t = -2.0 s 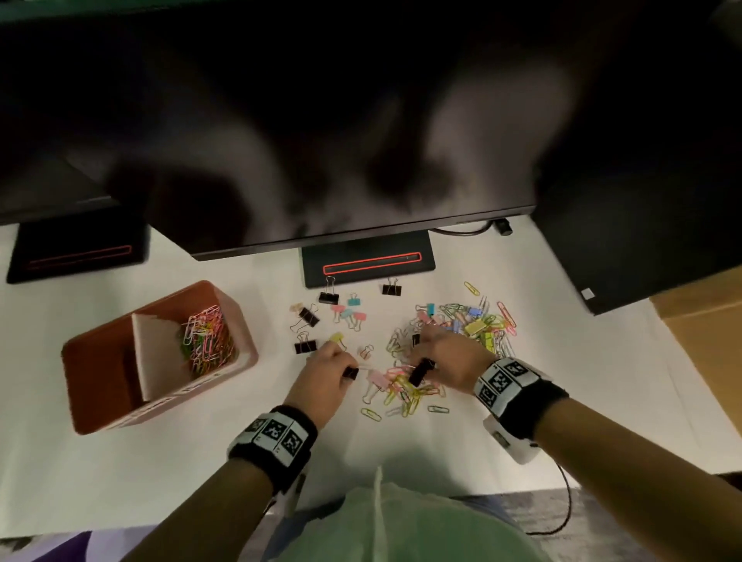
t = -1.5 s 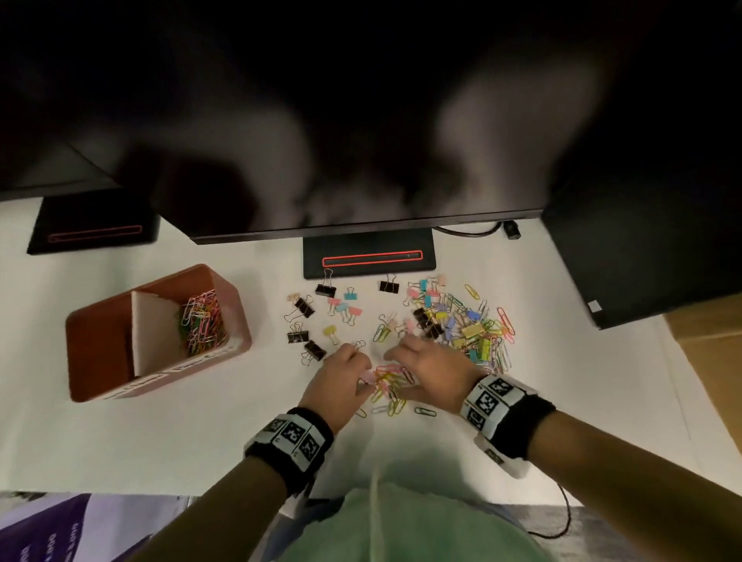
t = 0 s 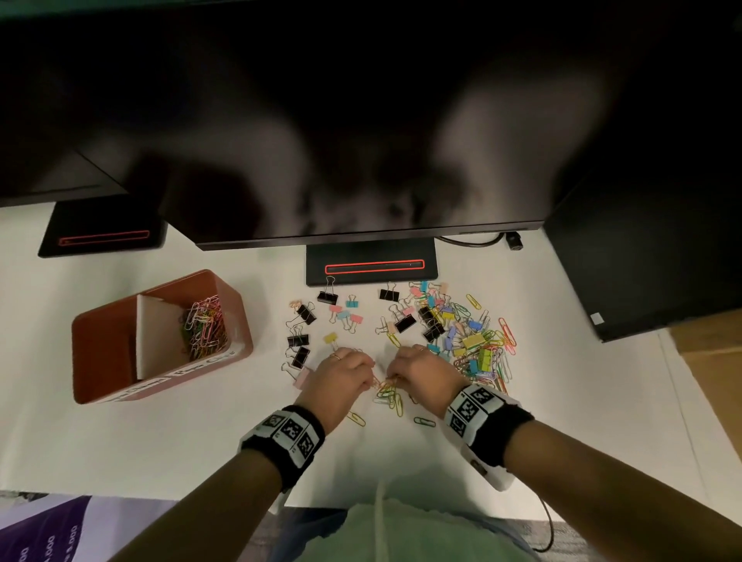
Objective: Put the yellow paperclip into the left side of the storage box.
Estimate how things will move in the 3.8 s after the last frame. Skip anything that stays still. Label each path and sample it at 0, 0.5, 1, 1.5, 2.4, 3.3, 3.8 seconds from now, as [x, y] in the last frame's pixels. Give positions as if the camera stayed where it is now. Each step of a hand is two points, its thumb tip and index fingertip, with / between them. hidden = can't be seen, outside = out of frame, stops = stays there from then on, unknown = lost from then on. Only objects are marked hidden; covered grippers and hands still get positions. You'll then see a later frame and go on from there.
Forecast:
yellow paperclip: hidden [369, 372] [243, 325] hidden hidden hidden hidden
yellow paperclip: hidden [385, 382] [332, 360] [171, 312] hidden hidden hidden
yellow paperclip: [356, 418] [356, 418] [356, 418] [356, 418] [356, 418] [348, 392] [359, 380]
left hand: [365, 394]/[367, 392] [347, 373]/[358, 372] [237, 331]/[240, 331] [150, 319]/[163, 301] [334, 402]/[333, 407] [352, 392]/[347, 386] [352, 381]/[350, 382]
right hand: [394, 379]/[389, 375] [390, 373]/[391, 372] [331, 352]/[330, 352] [171, 318]/[179, 296] [418, 414]/[412, 411] [406, 374]/[399, 369] [393, 404]/[384, 392]

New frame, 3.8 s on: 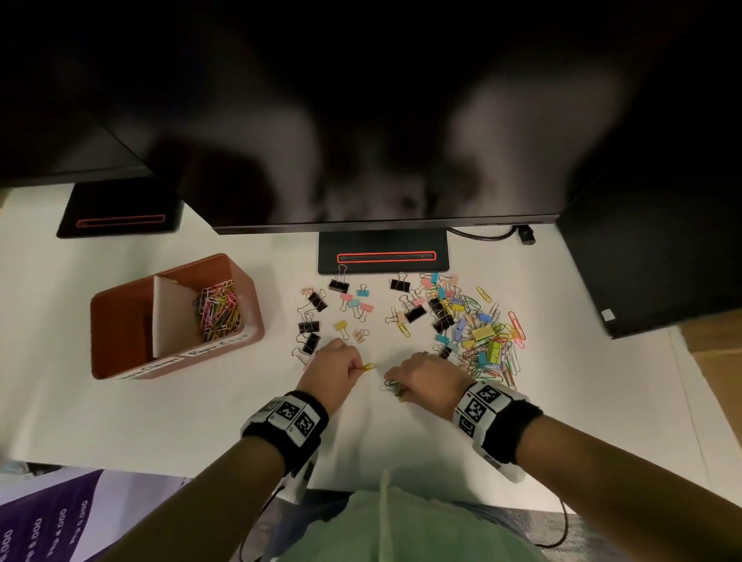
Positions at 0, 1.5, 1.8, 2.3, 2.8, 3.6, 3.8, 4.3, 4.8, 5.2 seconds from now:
black binder clip: [415, 313] [415, 313] [415, 313] [415, 313] [415, 313] [415, 313] [415, 312] [395, 337] [381, 317] [372, 315]
yellow paperclip: hidden [403, 379] [403, 379] [397, 384] [197, 302] hidden hidden hidden hidden hidden
green paperclip: [390, 384] [419, 362] [431, 360] [420, 355] [245, 305] hidden hidden hidden hidden hidden
left hand: [361, 368]/[359, 369] [370, 383]/[370, 384] [375, 377]/[386, 367] [380, 371]/[388, 373] [192, 307]/[192, 306] [365, 311]/[375, 289] [414, 317]/[424, 292] [398, 340]/[403, 319] [393, 320]/[392, 310] [379, 332]/[390, 319]
right hand: [401, 391]/[392, 380] [425, 362]/[419, 358] [436, 362]/[428, 357] [426, 352]/[417, 349] [245, 308]/[240, 307] [438, 289]/[436, 278] [449, 292]/[447, 279] [440, 324]/[433, 304] [443, 315]/[431, 303] [437, 313]/[424, 309]

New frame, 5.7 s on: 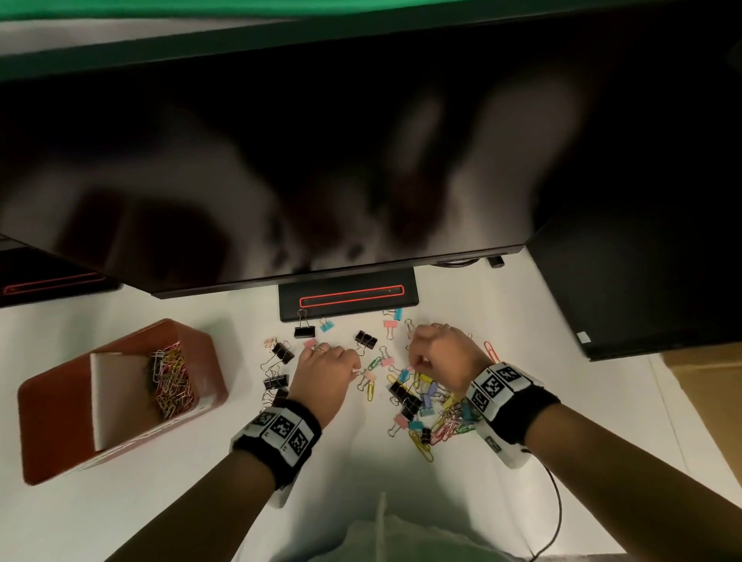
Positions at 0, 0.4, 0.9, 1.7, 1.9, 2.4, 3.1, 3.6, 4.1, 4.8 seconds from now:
small bunch of paperclips: hidden hidden [369, 380] [384, 362] [387, 358] [396, 347] [392, 354] [389, 358] [390, 361] [161, 360]
left hand: [353, 370]/[357, 370] [380, 391]/[375, 389] [357, 385]/[362, 386] [375, 353]/[377, 348] [376, 354]/[376, 357] [396, 351]/[395, 338] [395, 349]/[394, 346] [395, 358]/[392, 354] [388, 360]/[390, 351] [169, 372]/[165, 371]
right hand: [415, 362]/[412, 361] [413, 359]/[403, 356] [414, 359]/[412, 359] [420, 360]/[417, 359] [422, 371]/[415, 369] [428, 373]/[421, 378] [471, 355]/[465, 358] [467, 363]/[458, 351] [459, 366]/[452, 360] [265, 355]/[262, 358]

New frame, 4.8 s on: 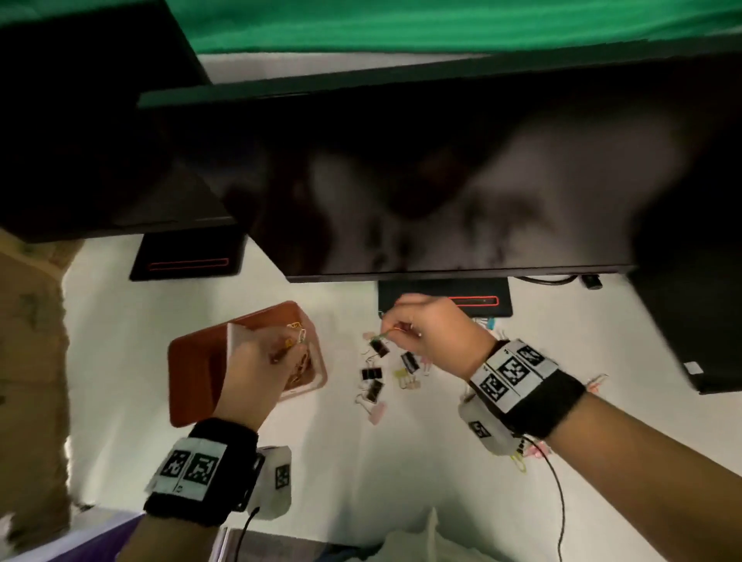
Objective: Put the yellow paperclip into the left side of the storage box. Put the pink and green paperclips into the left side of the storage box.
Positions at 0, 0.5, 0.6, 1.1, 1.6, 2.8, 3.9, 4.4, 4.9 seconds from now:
pink and yellow paperclips: hidden hidden hidden hidden hidden [555, 366] [501, 331] [269, 337] hidden
left hand: [303, 343]/[300, 341] [283, 343]/[293, 323] [328, 345]/[339, 329] [536, 391]/[537, 372] [530, 376]/[527, 353] [528, 366]/[527, 360] [436, 335]/[438, 336] [272, 355]/[269, 339] [447, 360]/[453, 349]
right hand: [391, 338]/[388, 339] [297, 348]/[295, 333] [366, 348]/[362, 336] [594, 419]/[582, 374] [587, 403]/[572, 369] [562, 375]/[552, 369] [499, 342]/[494, 333] [269, 350]/[269, 319] [527, 357]/[520, 344]

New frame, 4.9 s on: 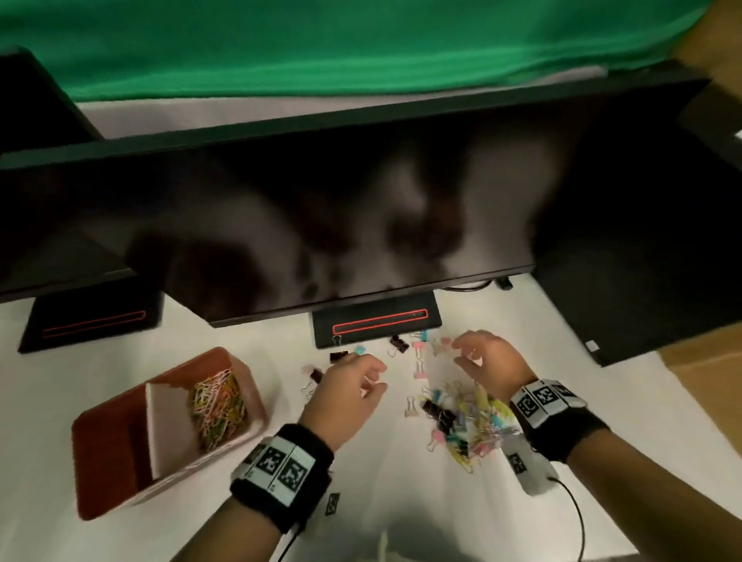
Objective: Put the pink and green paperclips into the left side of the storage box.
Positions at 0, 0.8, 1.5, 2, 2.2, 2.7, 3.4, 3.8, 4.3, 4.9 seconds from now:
black binder clip: hidden [441, 412] [441, 412] [434, 413] [438, 403] [407, 372] [377, 361] stops
blue binder clip: [474, 372] [474, 372] [472, 368] [454, 359] stops
yellow paperclip: hidden hidden hidden hidden hidden [413, 384] [421, 381] [438, 396] [467, 458] [460, 451]
green paperclip: hidden hidden hidden hidden hidden [493, 393] [502, 382] [494, 386] [492, 385] [497, 378]
left hand: [384, 381]/[388, 368] [450, 378]/[448, 378] [426, 362]/[431, 361] [421, 414]/[432, 398] [426, 405]/[432, 390] [399, 380]/[398, 370] [415, 382]/[412, 383] [429, 399]/[433, 395] [464, 451]/[460, 445] [441, 462]/[448, 458]
right hand: [459, 362]/[451, 351] [481, 349]/[474, 343] [484, 381]/[478, 377] [503, 378]/[493, 374] [506, 394]/[488, 385] [502, 389]/[499, 387] [512, 383]/[500, 378] [502, 387]/[497, 385] [500, 384]/[494, 382] [505, 379]/[499, 376]

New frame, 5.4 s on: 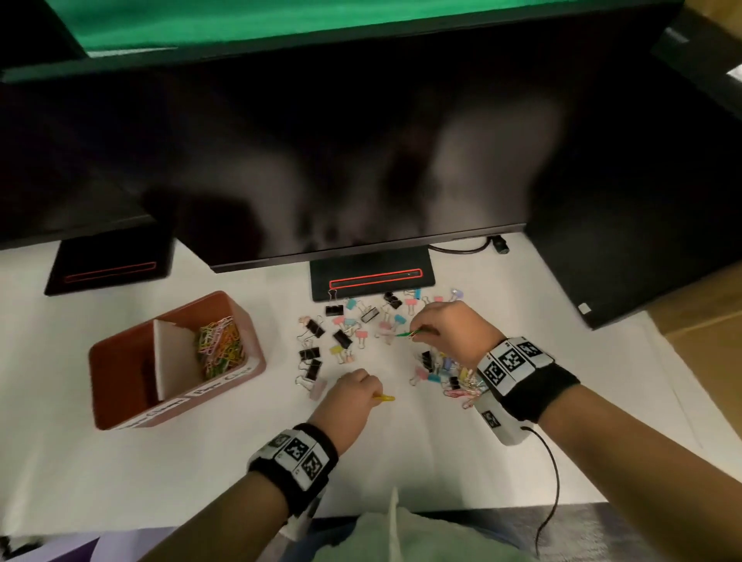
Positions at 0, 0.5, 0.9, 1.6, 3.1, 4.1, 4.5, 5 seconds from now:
yellow paperclip: [385, 397] [191, 355] hidden hidden hidden hidden hidden hidden
green paperclip: [403, 335] [189, 333] hidden hidden hidden hidden hidden hidden
lime green binder clip: [489, 364] [489, 364] [489, 363] [488, 361] hidden [509, 328] stops
orange paperclip: hidden hidden hidden hidden hidden [409, 363] [234, 330] hidden
pink and green paperclips: hidden hidden hidden hidden [482, 362] [466, 388] [291, 337] [227, 339]
left hand: [376, 393]/[378, 393] [189, 357]/[188, 350] [275, 352]/[285, 337] [428, 358]/[437, 345] [456, 393]/[456, 387] [397, 364]/[400, 365] [225, 340]/[226, 340] [223, 348]/[230, 328]
right hand: [413, 336]/[408, 331] [198, 342]/[203, 330] [338, 340]/[333, 326] [492, 370]/[477, 354] [498, 355]/[490, 354] [473, 379]/[468, 378] [299, 339]/[299, 338] [234, 347]/[230, 336]

